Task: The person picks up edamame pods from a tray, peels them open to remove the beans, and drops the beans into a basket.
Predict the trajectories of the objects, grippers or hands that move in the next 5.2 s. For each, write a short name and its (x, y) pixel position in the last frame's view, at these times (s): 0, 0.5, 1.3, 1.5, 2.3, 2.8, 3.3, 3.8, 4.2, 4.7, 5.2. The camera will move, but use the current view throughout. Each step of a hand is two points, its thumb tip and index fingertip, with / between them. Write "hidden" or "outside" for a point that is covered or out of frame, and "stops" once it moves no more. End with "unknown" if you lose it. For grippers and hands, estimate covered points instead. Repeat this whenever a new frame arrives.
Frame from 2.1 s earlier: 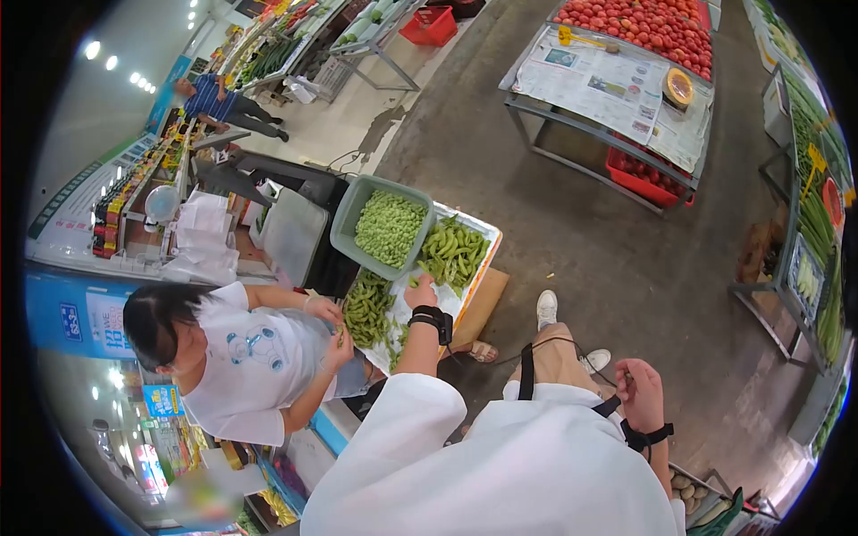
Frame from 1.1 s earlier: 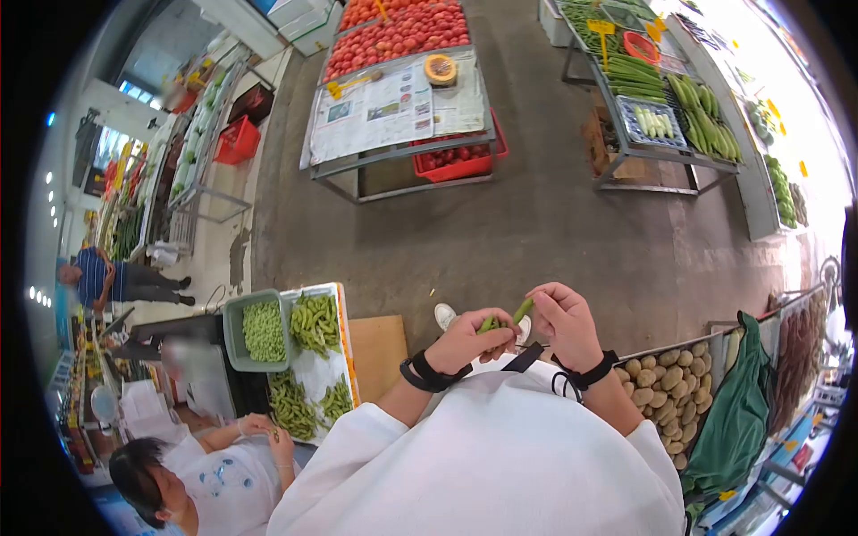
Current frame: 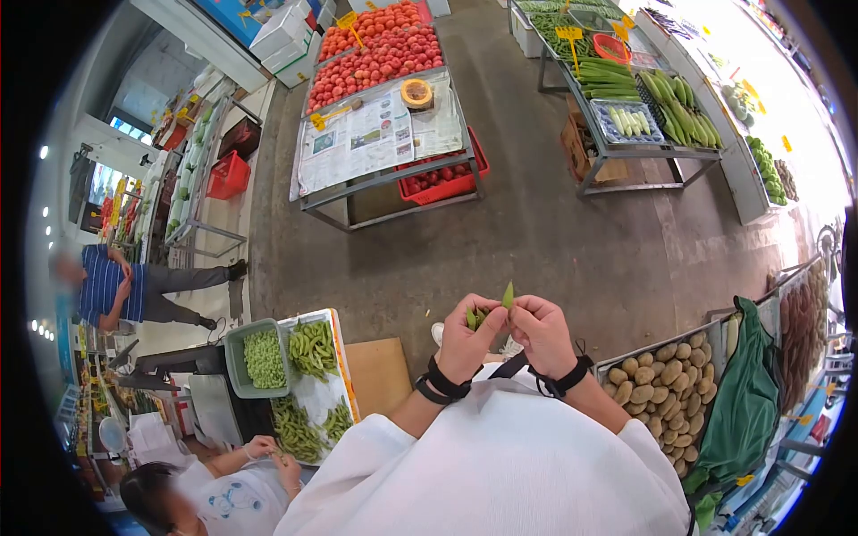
handful of green edamame pods: (475, 319) (470, 322) (429, 356) (418, 361) (422, 363) (395, 358) (393, 361) (391, 363) (390, 365) (400, 358) (394, 354)
green edamame pod: (508, 296) (499, 299) (444, 329) (444, 337) (449, 349) (411, 340) hidden hidden hidden hidden hidden
green edamame pod: hidden hidden hidden hidden hidden hidden hidden hidden hidden (430, 357) (423, 336)
left hand: (502, 312)/(499, 309) (495, 312)/(491, 311) (442, 345)/(436, 331) (437, 355)/(436, 346) (436, 360)/(439, 355) (403, 350)/(400, 340) (303, 377)/(306, 378) (320, 359)/(324, 353) (409, 372)/(423, 356) (422, 358)/(429, 357) (416, 349)/(414, 349)
right hand: (513, 308)/(508, 308) (506, 312)/(504, 313) (452, 338)/(453, 337) (451, 347)/(452, 346) (453, 349)/(450, 356) (426, 348)/(419, 348) (417, 360)/(409, 363) (407, 368)/(405, 371) (411, 366)/(409, 368) (440, 349)/(439, 349) (428, 348)/(426, 348)

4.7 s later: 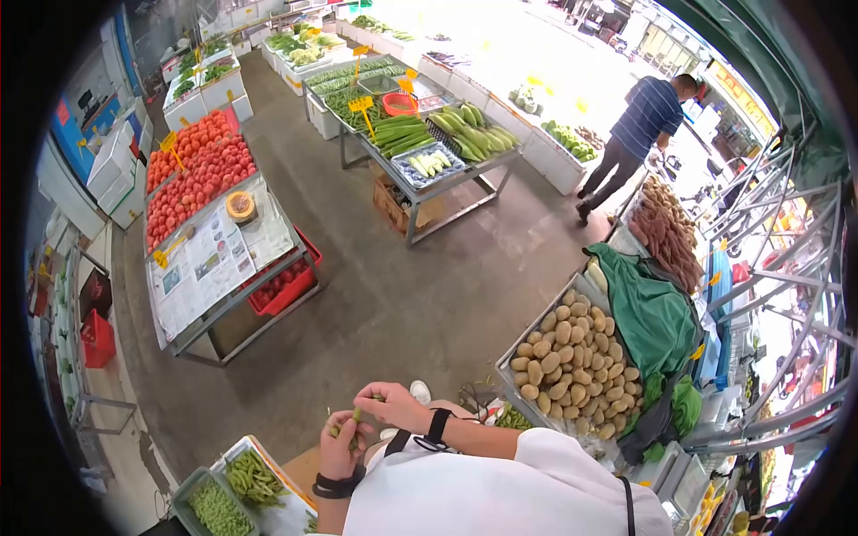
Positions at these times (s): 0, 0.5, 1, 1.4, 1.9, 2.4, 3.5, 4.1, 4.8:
handful of green edamame pods: (334, 430) (327, 429) (326, 429) (338, 428) (324, 421) (322, 424) (321, 439) (267, 526) (316, 453)
green edamame pod: (357, 414) (341, 401) (343, 403) (345, 403) (344, 400) (348, 406) (326, 414) hidden hidden
handful of shelled green beans: hidden hidden hidden (367, 401) (362, 399) (357, 397) (345, 433) (347, 455) (343, 440)
left hand: (351, 421)/(356, 417) (342, 414)/(341, 416) (341, 415)/(340, 418) (349, 419)/(340, 416) (336, 408)/(342, 411) (338, 412)/(343, 415) (322, 426)/(326, 426) (260, 515)/(265, 516) (309, 440)/(331, 427)
right hand: (361, 403)/(360, 404) (351, 408)/(349, 411) (353, 410)/(352, 409) (356, 408)/(357, 409) (350, 401)/(352, 404) (348, 407)/(349, 407) (329, 423)/(326, 426) (333, 450)/(336, 459) (330, 451)/(330, 451)

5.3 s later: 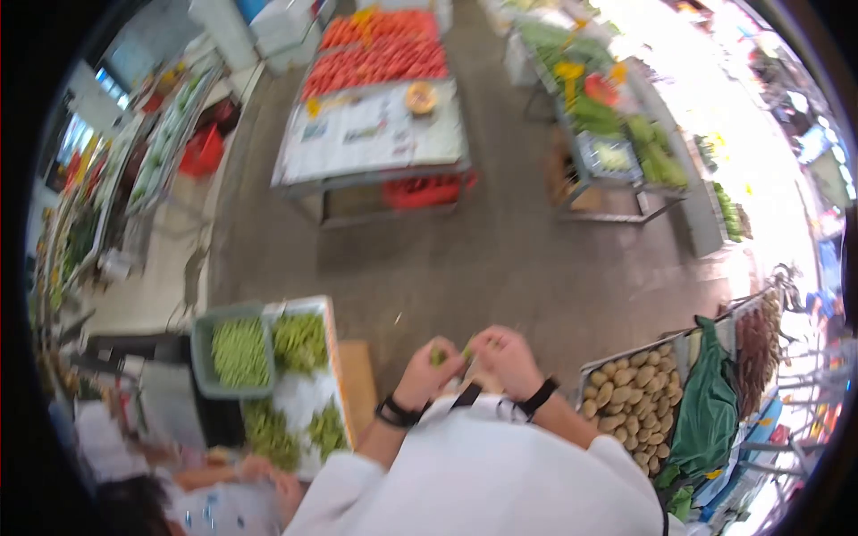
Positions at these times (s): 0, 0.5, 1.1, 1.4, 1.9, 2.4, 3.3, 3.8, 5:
handful of green edamame pods: (437, 356) (429, 363) (421, 370) (422, 366) (423, 367) (412, 362) (413, 359) (413, 358) (413, 367)
green edamame pod: (468, 348) (458, 347) (449, 351) (451, 346) (446, 345) (435, 340) (443, 371) (442, 372) hidden
left hand: (457, 356)/(455, 359) (454, 360)/(449, 356) (442, 362)/(435, 366) (446, 360)/(444, 362) (441, 361)/(438, 360) (425, 350)/(426, 349) (435, 353)/(437, 358) (436, 355)/(435, 358) (430, 369)/(433, 369)
right hand: (475, 345)/(474, 346) (462, 360)/(455, 361) (452, 364)/(451, 364) (456, 359)/(455, 359) (451, 356)/(452, 359) (437, 357)/(434, 353) (449, 368)/(447, 376) (446, 366)/(446, 371) (433, 374)/(434, 378)

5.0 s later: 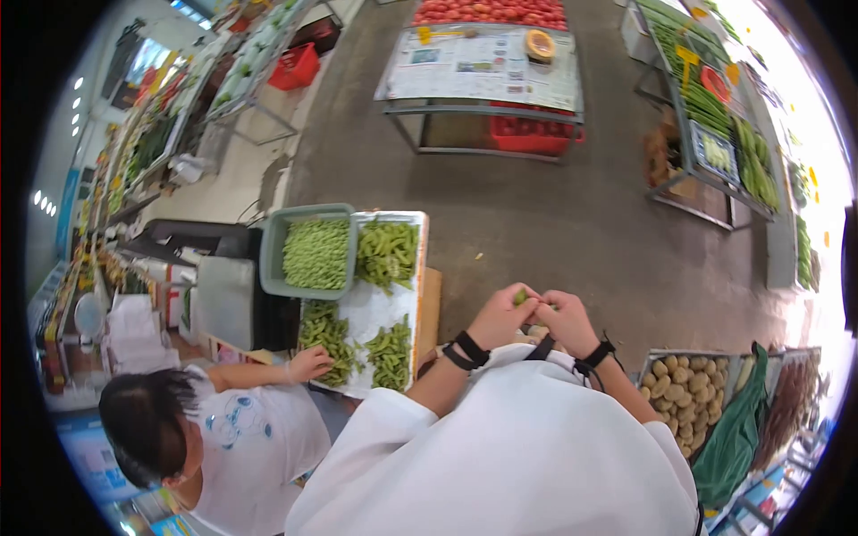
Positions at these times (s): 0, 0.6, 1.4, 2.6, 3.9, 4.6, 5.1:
handful of green edamame pods: (519, 296) (373, 296) (506, 308) hidden hidden (665, 263) (663, 262)
green edamame pod: hidden hidden hidden hidden (637, 272) (680, 273) (674, 268)
handful of shelled green beans: hidden (550, 325) (547, 313) (571, 329) hidden hidden hidden
left hand: (537, 301)/(539, 302) (366, 288)/(371, 293) (518, 297)/(532, 289) (402, 289)/(405, 293) (619, 265)/(616, 278) (675, 272)/(673, 269) (672, 268)/(672, 266)
right hand: (539, 307)/(536, 313) (547, 308)/(537, 315) (531, 314)/(525, 310) (565, 309)/(554, 307) (649, 268)/(645, 267) (685, 277)/(681, 276) (673, 272)/(675, 271)

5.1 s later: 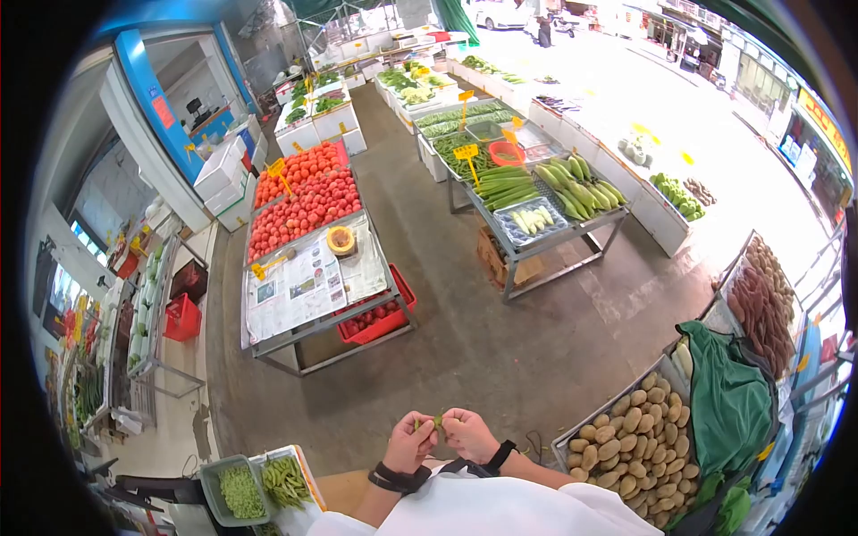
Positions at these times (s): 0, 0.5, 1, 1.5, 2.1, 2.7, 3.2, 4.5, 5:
green edamame pod: (438, 421) (439, 409) (424, 418) (327, 453) hidden hidden hidden hidden hidden
green edamame pod: hidden hidden hidden hidden hidden (412, 452) (432, 417) (432, 414) (442, 414)
handful of shelled green beans: hidden (459, 415) (433, 434) (411, 450) (418, 444) (426, 437) hidden hidden (458, 421)
left hand: (431, 425)/(431, 422) (433, 417)/(433, 417) (414, 423)/(417, 420) (322, 461)/(329, 462) (274, 496)/(281, 495) (396, 427)/(426, 425) (425, 428)/(426, 429) (430, 426)/(425, 422) (436, 422)/(437, 424)
right hand: (443, 422)/(444, 420) (443, 414)/(444, 417) (423, 423)/(421, 423) (397, 440)/(393, 445) (383, 445)/(381, 449) (409, 439)/(406, 437) (437, 420)/(438, 421) (436, 422)/(436, 424) (444, 424)/(445, 426)

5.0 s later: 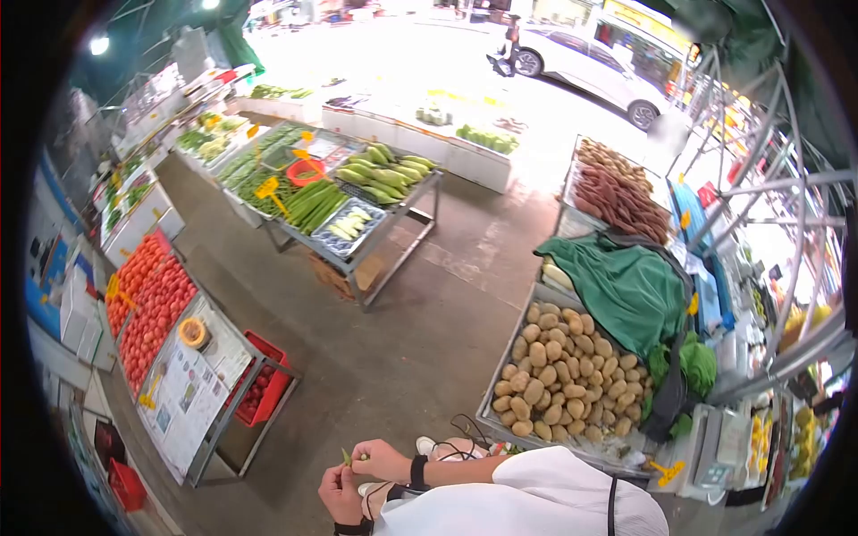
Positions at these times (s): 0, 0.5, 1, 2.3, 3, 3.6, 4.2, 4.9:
green edamame pod: (346, 458) (372, 435) (372, 435) hidden hidden outside hidden hidden
handful of shelled green beans: (363, 457) (388, 441) hidden hidden hidden hidden hidden hidden
left hand: (346, 469)/(348, 469) (363, 443)/(367, 445) (373, 447)/(372, 443) (346, 476)/(346, 473) (353, 479)/(350, 475) outside outside (332, 480)/(359, 481)
right hand: (353, 466)/(357, 467) (368, 446)/(374, 448) (375, 443)/(372, 446) (349, 470)/(357, 477) (354, 469)/(356, 475) (335, 494)/(339, 501) (326, 504)/(329, 508) (356, 502)/(352, 500)

